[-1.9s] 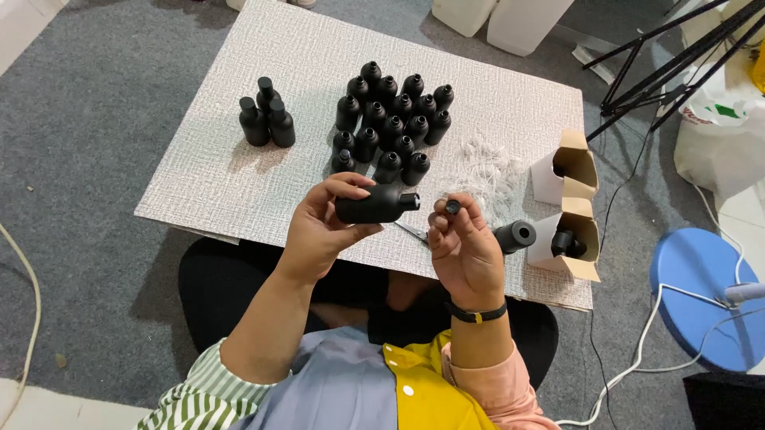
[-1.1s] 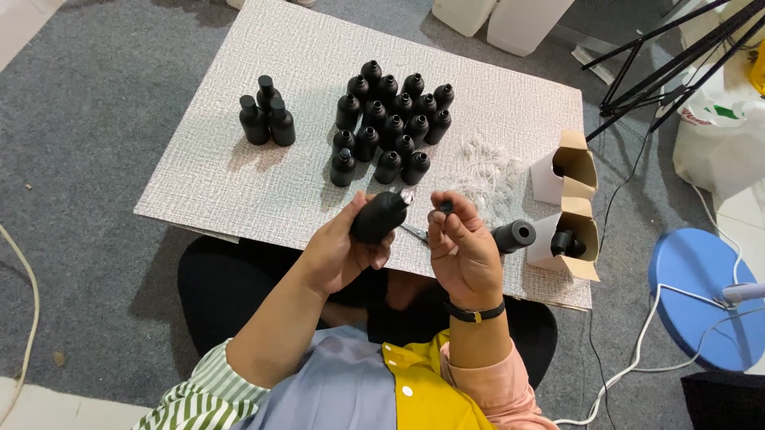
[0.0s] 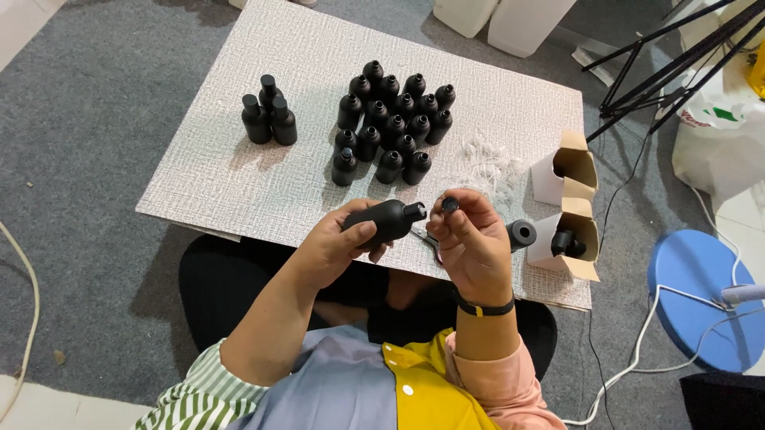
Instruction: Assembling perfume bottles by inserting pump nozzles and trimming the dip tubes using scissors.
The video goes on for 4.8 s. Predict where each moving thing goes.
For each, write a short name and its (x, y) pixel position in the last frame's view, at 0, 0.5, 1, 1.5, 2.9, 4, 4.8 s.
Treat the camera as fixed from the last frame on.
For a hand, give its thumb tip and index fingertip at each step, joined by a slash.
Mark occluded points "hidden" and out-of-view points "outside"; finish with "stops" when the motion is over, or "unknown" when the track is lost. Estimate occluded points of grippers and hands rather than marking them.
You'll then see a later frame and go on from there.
black perfume bottle: (382, 222) (387, 219) (387, 219) (389, 218) (396, 232) (393, 229) (421, 228)
black pump nozzle: (449, 205) (442, 201) (438, 204) (433, 204) (415, 205) (405, 201) (424, 191)
left hand: (373, 225)/(389, 212) (383, 214)/(391, 224) (383, 207)/(389, 220) (383, 204)/(392, 221) (377, 220)/(406, 257) (369, 205)/(389, 241) (383, 200)/(389, 187)
right hand: (459, 212)/(451, 196) (456, 199)/(445, 190) (451, 199)/(440, 193) (444, 201)/(440, 194) (389, 233)/(417, 184) (389, 219)/(411, 195) (406, 236)/(443, 182)

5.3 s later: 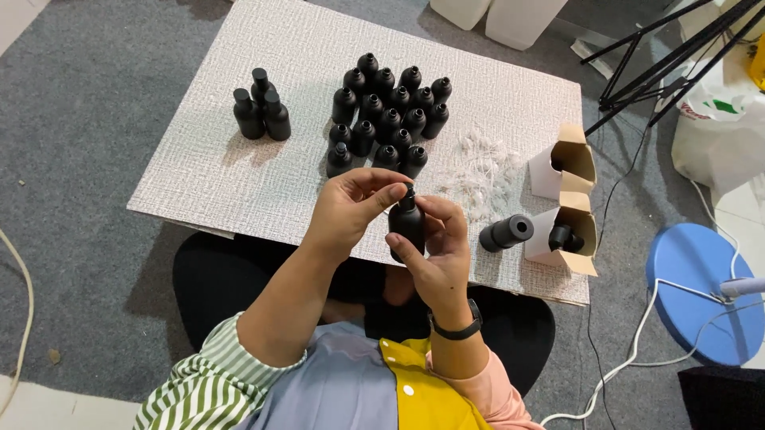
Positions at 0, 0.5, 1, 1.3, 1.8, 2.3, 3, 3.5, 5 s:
black perfume bottle: (406, 228) (405, 229) (404, 220) (407, 219) (406, 221) (407, 221) (400, 228) (410, 226) (423, 217)
black pump nozzle: (408, 191) (407, 188) (412, 176) (412, 177) (406, 176) (414, 174) (402, 188) (410, 184) (424, 177)
left hand: (408, 190)/(409, 177) (413, 202)/(405, 162) (416, 203)/(415, 179) (408, 191)/(416, 180) (409, 187)/(426, 190) (414, 187)/(414, 146) (403, 195)/(405, 173) (408, 204)/(392, 156) (425, 212)/(432, 180)
right hand: (392, 237)/(422, 204) (403, 237)/(422, 208) (405, 232)/(407, 204) (427, 228)/(396, 207) (410, 241)/(406, 208) (410, 235)/(401, 210) (397, 240)/(396, 224) (391, 238)/(418, 227) (410, 236)/(437, 219)

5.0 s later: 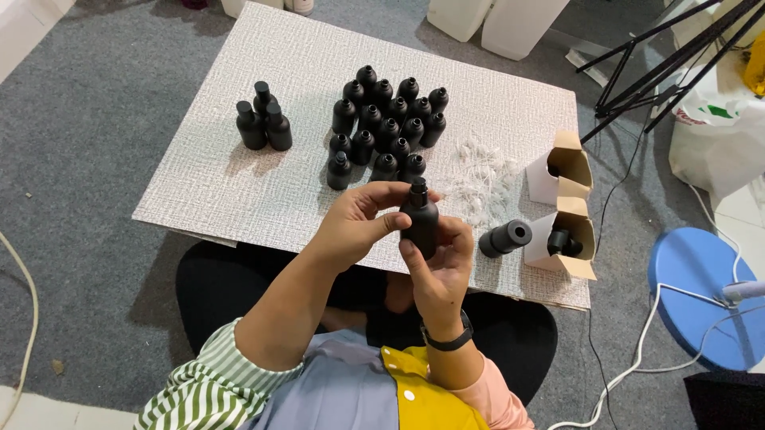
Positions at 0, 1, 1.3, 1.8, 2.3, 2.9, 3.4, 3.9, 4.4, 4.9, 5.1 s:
black perfume bottle: (418, 226) (409, 212) (409, 209) (399, 217) (398, 219) (398, 226) (389, 244) (397, 244) (393, 249) (387, 251) (381, 248)
black pump nozzle: (418, 186) (407, 166) (413, 166) (409, 182) (402, 178) (418, 186) (421, 212) (427, 215) (417, 208) (413, 207) (406, 203)
left hand: (419, 221)/(426, 190) (402, 213)/(396, 180) (397, 204)/(399, 175) (410, 223)/(396, 184) (393, 208)/(396, 183) (388, 211)/(398, 199) (391, 214)/(408, 233) (394, 219)/(409, 233) (397, 232)/(409, 235) (382, 217)/(417, 239) (375, 217)/(413, 231)
right hand: (406, 244)/(432, 227) (438, 231)/(418, 211) (426, 237)/(419, 213) (391, 248)/(409, 215) (393, 247)/(409, 218) (377, 266)/(408, 233) (430, 216)/(403, 207) (433, 222)/(410, 213) (420, 215)/(418, 219) (422, 219)/(418, 221) (426, 219)/(440, 209)

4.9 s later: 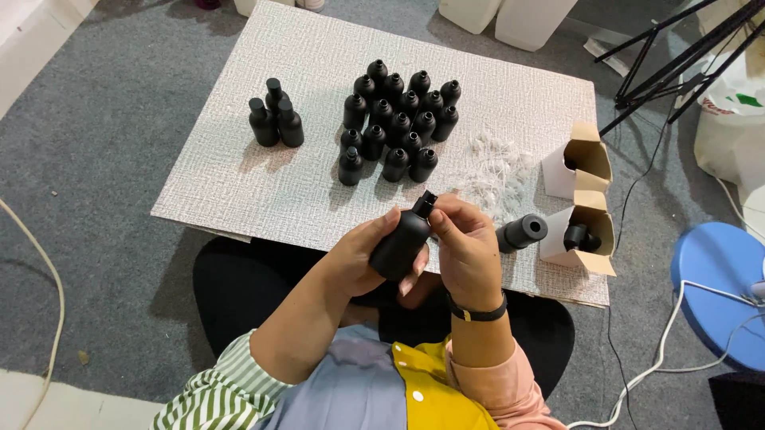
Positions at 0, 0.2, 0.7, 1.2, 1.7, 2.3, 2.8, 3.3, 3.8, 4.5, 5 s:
black perfume bottle: (400, 244) (395, 241) (398, 226) (400, 222) (411, 220) (385, 210) (379, 215) (369, 215) (370, 218) (377, 221) (380, 202)
black pump nozzle: (427, 199) (420, 195) (421, 190) (414, 179) (426, 192) (392, 170) (391, 178) (378, 176) (378, 182) (393, 188) (425, 191)
black bottle cap: (575, 236) (575, 236) (575, 236) (575, 236) (575, 236) (573, 236) (572, 236) (575, 234) (579, 240) (633, 227) (546, 195)
left hand: (395, 209)/(431, 231) (388, 209)/(427, 223) (377, 195)/(415, 195) (397, 196)/(405, 206) (392, 199)/(413, 197) (368, 197)/(398, 203) (363, 188)/(401, 205) (361, 187)/(389, 207) (361, 191)/(388, 212) (368, 207)/(384, 210) (389, 214)/(382, 181)
right hand: (436, 211)/(431, 213) (440, 211)/(455, 201) (427, 217)/(427, 205) (406, 232)/(427, 190) (394, 238)/(431, 194) (564, 210)/(581, 204) (586, 239)/(575, 219) (592, 231)/(583, 215) (603, 248)/(580, 237) (626, 224)/(626, 207) (537, 205)/(561, 186)

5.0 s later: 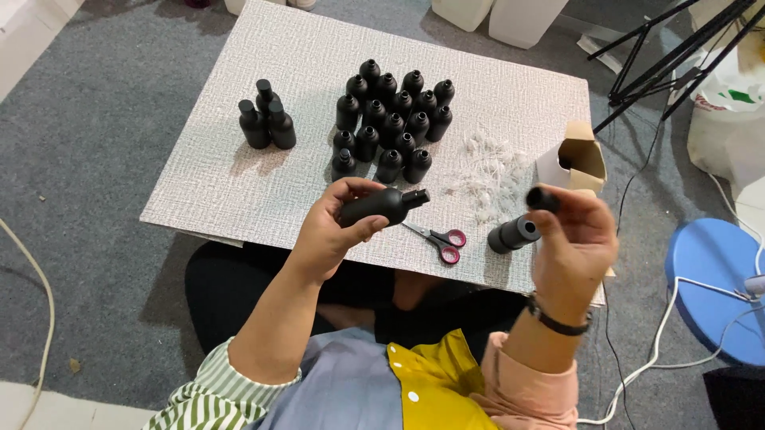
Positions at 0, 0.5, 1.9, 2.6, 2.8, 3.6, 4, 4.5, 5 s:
black perfume bottle: (375, 208) (379, 214) (380, 223) (396, 227) (400, 218) (405, 237) (405, 250) (404, 255) (409, 244)
black bottle cap: (543, 199) (456, 210) (434, 223) (443, 215) (425, 188) (396, 205) (402, 207) stops
left hand: (385, 220)/(377, 186) (392, 229)/(379, 191) (393, 241)/(380, 204) (407, 240)/(389, 209) (404, 223)/(388, 210) (404, 195)/(415, 187) (403, 189)/(420, 193) (393, 187)/(422, 198) (407, 196)/(424, 192)
right hand: (533, 209)/(558, 190) (462, 218)/(475, 216) (446, 221)/(439, 212) (463, 231)/(439, 204) (415, 238)/(416, 208) (406, 246)/(401, 215) (424, 245)/(394, 228) (430, 244)/(382, 238) (411, 248)/(406, 219)

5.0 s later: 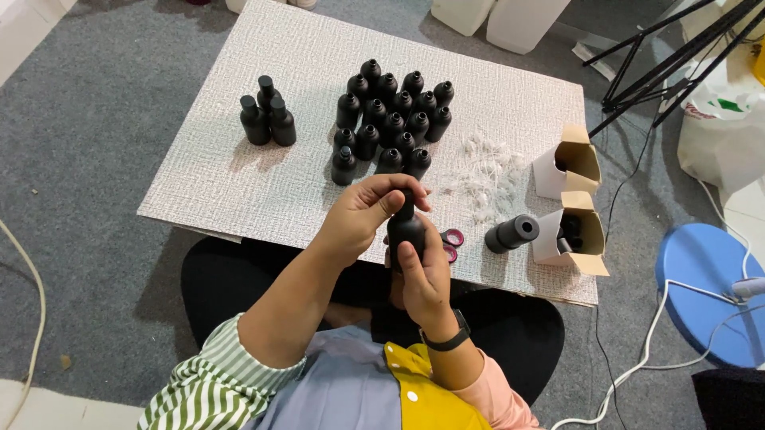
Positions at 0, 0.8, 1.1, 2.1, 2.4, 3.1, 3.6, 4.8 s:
black perfume bottle: (406, 239) (407, 257) (405, 238) (416, 235) (419, 232) (418, 246) (419, 231) (377, 201)
black bottle cap: (404, 202) (396, 217) (400, 201) (410, 197) (417, 197) (411, 205) (431, 192) (409, 230)
left hand: (406, 190)/(422, 187) (382, 196)/(407, 204) (372, 158)/(403, 152) (408, 173)/(425, 172) (412, 188)/(449, 200) (403, 192)/(420, 222) (421, 212)/(427, 190) (385, 168)/(380, 169)
right hand: (409, 242)/(403, 215) (428, 238)/(384, 246) (408, 241)/(401, 217) (420, 240)/(418, 214) (419, 237)/(423, 210) (438, 231)/(396, 233) (436, 236)/(417, 217) (398, 238)/(408, 219)

